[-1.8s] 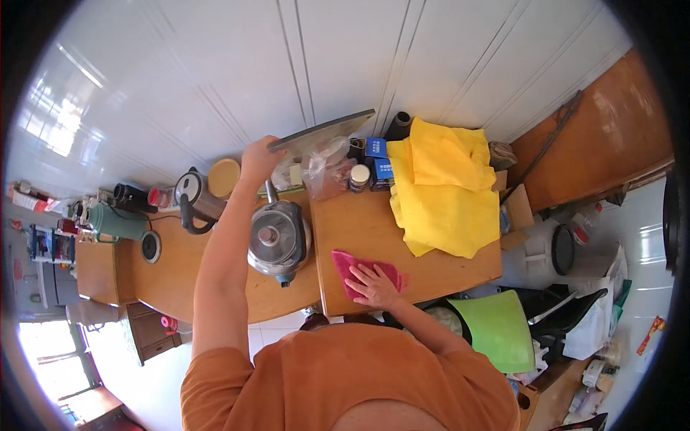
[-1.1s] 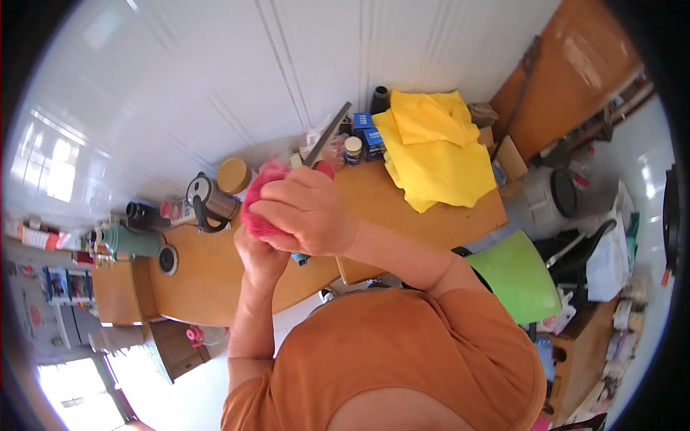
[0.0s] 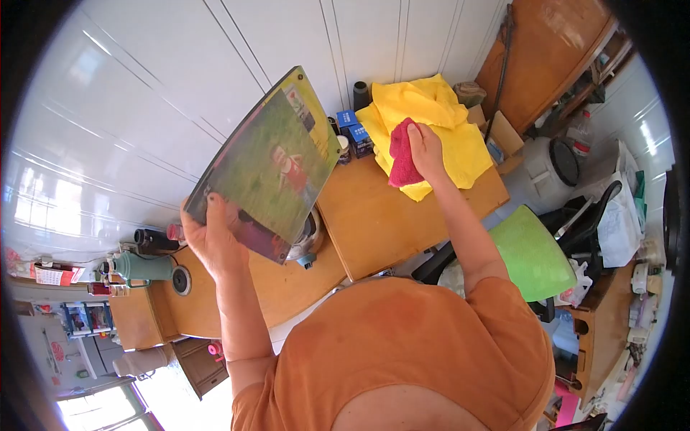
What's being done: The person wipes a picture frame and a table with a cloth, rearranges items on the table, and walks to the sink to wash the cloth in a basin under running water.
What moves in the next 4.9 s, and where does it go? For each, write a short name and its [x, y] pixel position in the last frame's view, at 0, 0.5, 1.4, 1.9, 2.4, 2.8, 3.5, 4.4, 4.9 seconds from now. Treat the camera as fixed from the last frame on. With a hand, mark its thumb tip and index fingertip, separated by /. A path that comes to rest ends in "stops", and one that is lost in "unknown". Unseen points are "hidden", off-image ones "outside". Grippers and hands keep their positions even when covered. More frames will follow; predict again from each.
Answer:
picture frame with child's photo: [270, 167] [302, 168] [296, 269] [252, 308] [237, 305] [247, 310] [262, 314] stops
pink cleaning cloth: [404, 153] [389, 215] [419, 231] stops
clear plastic bag of nuts: [309, 150] [309, 150] [309, 150] [293, 149] [382, 222] [393, 231] stops
small blue box: [359, 139] [359, 139] [359, 139] [359, 139] [359, 139] [359, 139] [355, 141] [368, 167] [372, 163]
left hand: [211, 193]/[208, 191] [279, 198]/[262, 187] [278, 304]/[268, 298] [235, 341]/[230, 335] [217, 336]/[210, 329] [222, 347]/[215, 343] [235, 356]/[226, 356] stops
right hand: [412, 128]/[406, 133] [376, 198]/[371, 189] [315, 146]/[302, 124] [295, 126]/[286, 125] [377, 213]/[368, 197] [346, 146]/[333, 113] [365, 146]/[338, 116] [371, 168]/[360, 156] [357, 134]/[344, 118]

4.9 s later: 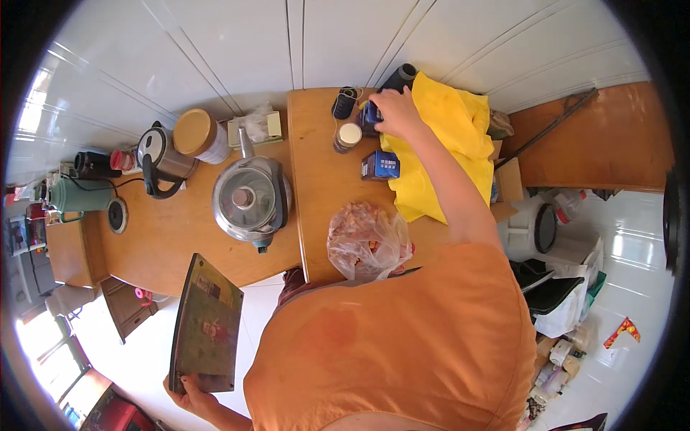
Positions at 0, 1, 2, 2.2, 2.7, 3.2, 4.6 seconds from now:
picture frame with child's photo: [208, 326] [207, 327] [202, 307] [197, 302] [190, 297] [196, 302] [195, 275]
pink cleaning cloth: [408, 254] [408, 254] [399, 267] [413, 232] [451, 98] [352, 94] [329, 98]
small blue box: [371, 116] [380, 142] stops
small black cylinder with strap: [344, 103] [353, 120] [357, 128] stops
left hand: [182, 376]/[172, 371] [184, 374]/[178, 370] [169, 349]/[163, 345] [164, 340]/[158, 334] [160, 333]/[156, 329] [168, 340]/[162, 337] [161, 308]/[158, 308]
right hand: [380, 126]/[373, 100] [364, 123]/[349, 116] [402, 248]/[409, 235] [387, 266]/[391, 247] [444, 119]/[456, 96] [356, 93]/[356, 96] [344, 110]/[346, 105]

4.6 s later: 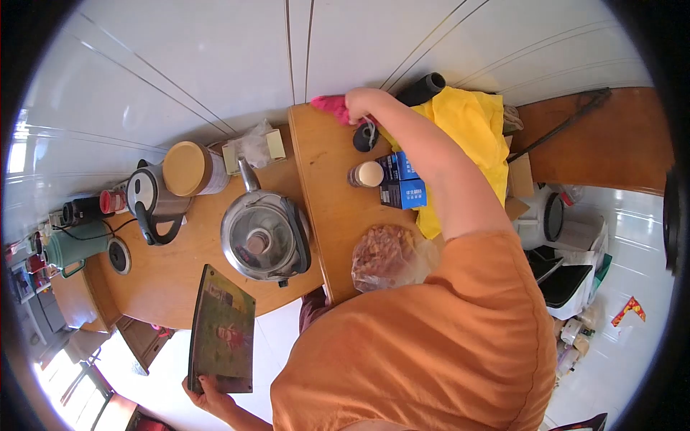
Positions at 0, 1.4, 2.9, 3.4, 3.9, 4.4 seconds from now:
picture frame with child's photo: [223, 333] [224, 365] [242, 374] stops
pink cleaning cloth: [332, 107] [423, 239] stops
small blue box: [400, 167] [400, 167] [400, 167] [372, 120] [380, 108] [394, 123]
left hand: [199, 375]/[194, 374] [202, 406]/[193, 401] [221, 420]/[214, 417] stops
right hand: [356, 125]/[356, 119] [414, 236]/[415, 215] [405, 142]/[422, 125] [382, 120]/[377, 96] [383, 96]/[374, 81] [420, 206]/[411, 180]

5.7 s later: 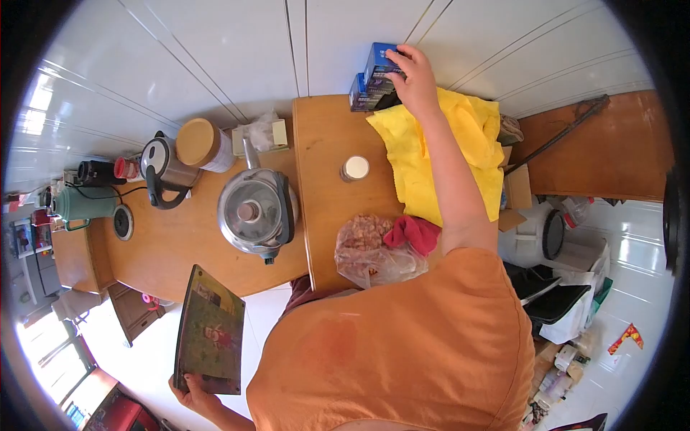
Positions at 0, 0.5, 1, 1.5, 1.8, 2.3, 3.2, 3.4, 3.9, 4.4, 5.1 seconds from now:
picture frame with child's photo: [211, 333] [213, 334] [214, 335] [212, 329] [212, 333] [214, 332] [204, 307] [209, 260] [310, 125] [278, 103] [268, 96]
small blue box: [382, 66] [342, 68] [341, 92] stops
small blue-labelled jar with gold lid: [355, 168] [355, 168] [355, 168] [354, 158] [355, 142] [356, 136] [368, 113] stops
left hand: [184, 374]/[180, 372] [187, 374]/[182, 373] [187, 376]/[184, 375] [184, 370]/[179, 367] [184, 373]/[180, 370] [186, 374]/[179, 371] [165, 358]/[157, 349] [141, 315]/[127, 301] [262, 115]/[258, 107] [206, 122]/[203, 114] [183, 117]/[183, 108]
right hand: [390, 75]/[389, 55] [355, 78]/[353, 59] [350, 98]/[351, 82] [361, 164]/[364, 139] [370, 143]/[370, 118] [365, 149]/[365, 122] [371, 124]/[393, 99] [386, 158]/[404, 134] [455, 261]/[462, 247] [437, 258]/[444, 243] [424, 288]/[432, 273]

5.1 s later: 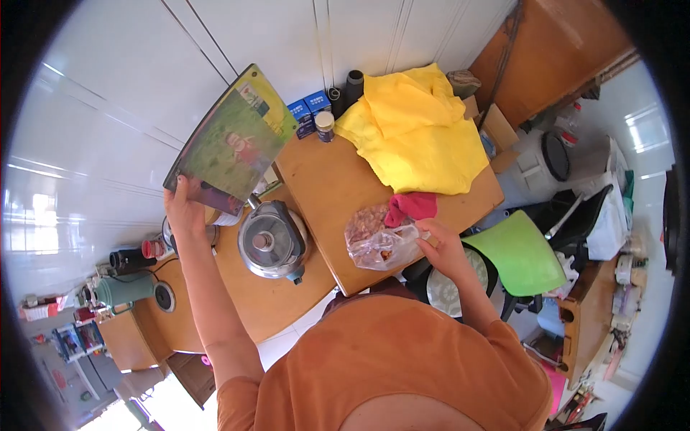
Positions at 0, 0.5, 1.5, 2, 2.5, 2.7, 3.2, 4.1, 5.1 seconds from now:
picture frame with child's photo: [234, 142] [256, 109] [321, 152] [354, 184] [353, 192] [349, 202] [311, 148] [305, 126] [308, 125]
small blue-labelled jar with gold lid: [325, 126] [325, 126] [325, 126] [325, 126] [325, 131] [324, 132] [192, 153] [273, 75] [295, 87]
left hand: [182, 177]/[180, 171] [207, 130]/[203, 124] [267, 158]/[263, 144] [302, 175]/[309, 151] [323, 123]/[330, 118] [321, 127]/[325, 123] [187, 173]/[169, 152] [265, 82]/[258, 58] [288, 94]/[293, 82]
right hand: [420, 242]/[421, 225] [451, 223]/[450, 209] [403, 142]/[393, 123] [418, 188]/[412, 179] [411, 194]/[405, 184] [404, 196]/[399, 186] [361, 126]/[356, 120] [347, 95]/[339, 90] [339, 84]/[332, 79]

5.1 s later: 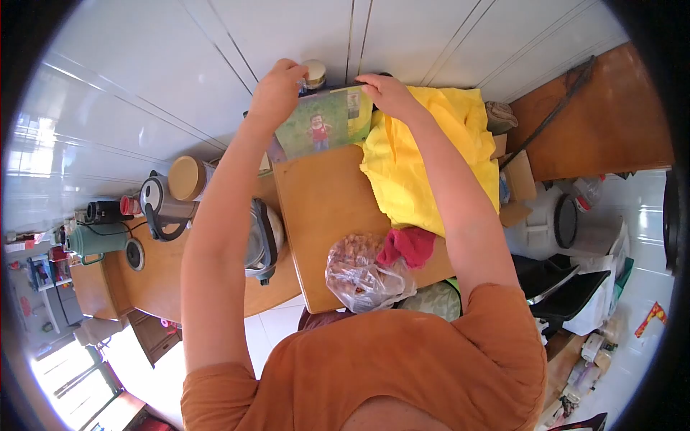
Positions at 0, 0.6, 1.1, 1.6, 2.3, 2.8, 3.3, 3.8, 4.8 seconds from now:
clear plastic bag of nuts: [365, 274] [361, 275] [367, 278] [369, 264] [380, 265] [388, 266] [370, 296] [303, 275] [228, 164]
left hand: [297, 86]/[307, 72] [296, 296]/[295, 282] [338, 314]/[356, 293] [352, 248]/[362, 240] [362, 250]/[369, 236] [362, 244]/[376, 236] [373, 286]/[379, 270] [309, 271]/[306, 250] [198, 152]/[189, 154]
right hand: [364, 86]/[358, 77] [368, 298]/[350, 275] [401, 279]/[411, 251] [401, 268]/[417, 249] [410, 281]/[415, 257] [429, 263]/[416, 247] [370, 292]/[365, 274] [344, 284]/[336, 267] [402, 288]/[408, 265]

